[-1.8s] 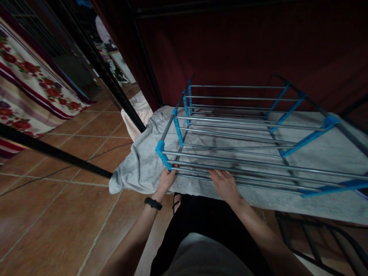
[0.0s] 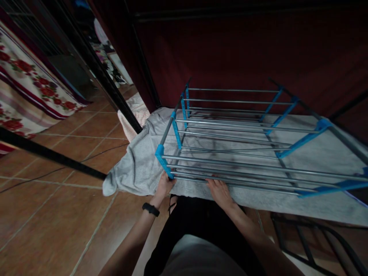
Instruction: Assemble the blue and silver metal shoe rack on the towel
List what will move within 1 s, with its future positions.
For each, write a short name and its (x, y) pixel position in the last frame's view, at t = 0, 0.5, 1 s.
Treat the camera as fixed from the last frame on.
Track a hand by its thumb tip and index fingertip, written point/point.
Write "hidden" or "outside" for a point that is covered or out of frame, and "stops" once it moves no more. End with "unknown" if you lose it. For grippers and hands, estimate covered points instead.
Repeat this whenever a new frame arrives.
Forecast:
right hand: (209, 185)/(207, 180) (209, 184)/(207, 180) (240, 194)/(237, 187)

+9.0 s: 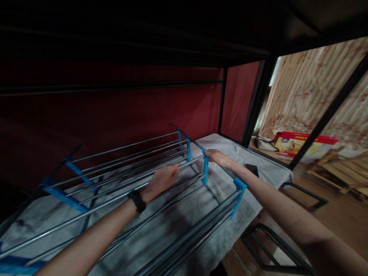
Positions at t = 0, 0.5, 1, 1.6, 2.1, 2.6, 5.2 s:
left hand: (180, 173)/(182, 171) (179, 172)/(182, 167) (179, 172)/(182, 167) (181, 171)/(184, 170) (181, 171)/(184, 171) (185, 171)/(181, 178) (193, 174)/(195, 174)

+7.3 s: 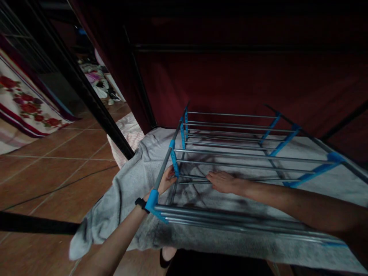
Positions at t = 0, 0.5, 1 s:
left hand: (178, 178)/(178, 164) (180, 172)/(180, 167) (183, 170)/(181, 169)
right hand: (211, 185)/(208, 185) (213, 175)/(202, 171) (209, 175)/(204, 174)

